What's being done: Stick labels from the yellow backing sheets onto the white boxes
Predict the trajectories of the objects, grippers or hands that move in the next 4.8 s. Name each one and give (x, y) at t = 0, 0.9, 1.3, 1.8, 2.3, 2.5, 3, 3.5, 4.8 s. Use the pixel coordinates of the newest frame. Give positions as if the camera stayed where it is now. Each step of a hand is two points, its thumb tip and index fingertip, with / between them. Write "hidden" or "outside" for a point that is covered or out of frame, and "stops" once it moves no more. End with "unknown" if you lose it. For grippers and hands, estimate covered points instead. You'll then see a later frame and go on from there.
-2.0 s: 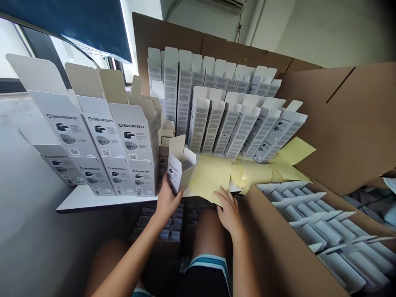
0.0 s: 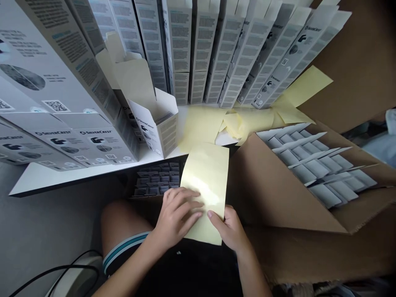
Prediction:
small white SilverCrest box: (156, 124) (156, 124) (156, 124) (156, 124) (156, 124) (156, 124) (160, 128) (184, 139) (155, 108)
yellow label backing sheet: (205, 192) (202, 205) (224, 177) (215, 115) (212, 113) stops
left hand: (198, 211)/(202, 206) (196, 219)/(200, 221) (179, 202)/(182, 209) (179, 212)/(183, 219) (166, 180)/(172, 184) (168, 175)/(172, 179) (168, 154)/(139, 133) (194, 194)/(196, 164) (180, 173)/(171, 132)
right hand: (207, 211)/(202, 219) (201, 227)/(197, 235) (230, 196)/(225, 190) (229, 120)/(228, 120) (193, 157)/(190, 152) (177, 180)/(176, 184) (174, 149)/(176, 151) (211, 164)/(208, 169) (194, 168)/(206, 182)

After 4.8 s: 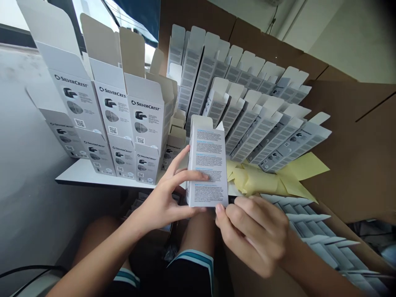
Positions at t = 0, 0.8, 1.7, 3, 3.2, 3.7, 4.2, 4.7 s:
small white SilverCrest box: (207, 167) (204, 168) (208, 176) (236, 138) (234, 141) stops
small white SilverCrest box: (173, 151) (173, 151) (173, 151) (173, 151) (173, 151) (173, 151) (190, 151) (183, 160)
left hand: (204, 209)/(208, 180) (200, 210)/(205, 182) (201, 213)/(208, 193) (208, 197)/(210, 184) (207, 196)/(209, 184) (209, 195)/(209, 184) (196, 186)/(199, 180) (182, 178)/(169, 156)
right hand: (218, 208)/(222, 221) (216, 220)/(215, 218) (217, 219)/(209, 215) (231, 139)/(241, 140) (232, 141)/(240, 142) (207, 142)/(210, 132) (193, 152)/(201, 158) (196, 187)/(198, 163)

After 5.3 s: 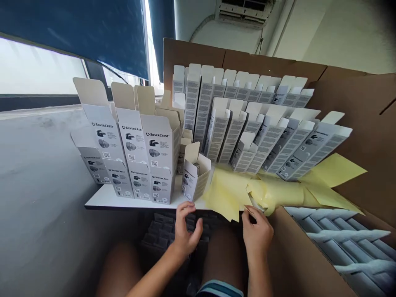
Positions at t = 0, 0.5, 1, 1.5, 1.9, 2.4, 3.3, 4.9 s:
yellow label backing sheet: (224, 196) (229, 219) (217, 230) (223, 234) (233, 235) (224, 241) (234, 195) (227, 199)
left hand: (198, 216)/(195, 208) (223, 222)/(223, 218) (204, 235)/(194, 214) (206, 243)/(211, 243) (207, 252)/(212, 249) (202, 258)/(207, 267) (197, 239)/(197, 253) (207, 226)/(210, 229)
right hand: (245, 208)/(240, 204) (230, 250)/(236, 227) (217, 255)/(214, 231) (219, 254)/(216, 240) (215, 255)/(214, 244) (209, 261)/(210, 273) (235, 200)/(248, 190) (213, 229)/(212, 236)

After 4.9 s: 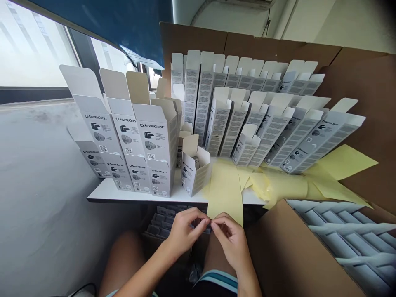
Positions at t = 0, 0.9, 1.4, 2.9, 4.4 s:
small white SilverCrest box: (196, 170) (206, 192) (195, 199) (194, 202) (235, 149)
left hand: (206, 219)/(209, 222) (216, 231)/(211, 196) (204, 238)/(204, 206) (196, 241)/(204, 209) (200, 202)/(198, 184)
right hand: (212, 222)/(211, 229) (228, 230)/(222, 221) (224, 237)/(220, 242) (206, 252)/(200, 243) (226, 167)/(233, 154)

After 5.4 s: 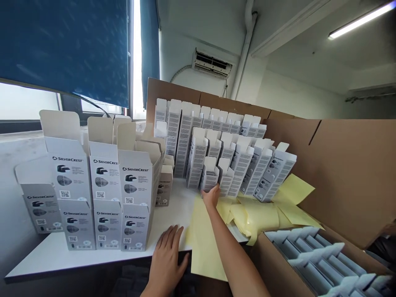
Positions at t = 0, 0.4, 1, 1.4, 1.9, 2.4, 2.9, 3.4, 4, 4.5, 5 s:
yellow label backing sheet: (207, 241) (207, 241) (207, 241) (207, 241) (215, 234) (213, 289) outside outside outside outside outside
small white SilverCrest box: (164, 187) (164, 187) (175, 184) (181, 216) (176, 206) stops
left hand: (180, 251)/(183, 228) (181, 254)/(183, 232) (184, 259)/(183, 232) (187, 239)/(167, 210) (179, 228)/(160, 204) (200, 294)/(201, 280) outside/(190, 279) outside outside outside outside
right hand: (203, 187)/(215, 183) (205, 186)/(215, 178) (178, 181)/(184, 186) (182, 212)/(186, 222) (225, 271)/(214, 264) outside outside outside outside outside outside

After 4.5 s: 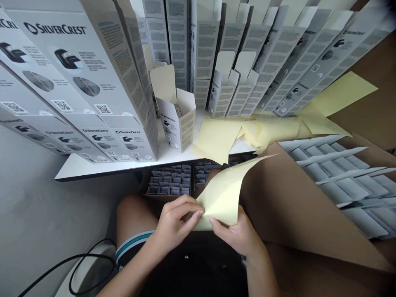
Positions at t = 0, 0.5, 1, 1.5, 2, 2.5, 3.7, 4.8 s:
yellow label backing sheet: (224, 195) (222, 198) (237, 170) (234, 134) (218, 152) stops
small white SilverCrest box: (177, 119) (177, 119) (177, 119) (177, 119) (177, 119) (177, 119) (193, 154) (180, 148)
left hand: (201, 212)/(205, 213) (200, 216)/(204, 218) (183, 199)/(185, 205) (195, 208)/(195, 216) (196, 193)/(197, 201) (201, 179)/(202, 178) (199, 192)/(196, 169) (191, 183)/(188, 160)
right hand: (211, 218)/(204, 219) (208, 221)/(202, 223) (231, 190)/(233, 178) (235, 146)/(239, 137) (231, 152)/(233, 148) (207, 181)/(204, 187) (223, 189)/(220, 185) (202, 180)/(188, 182)

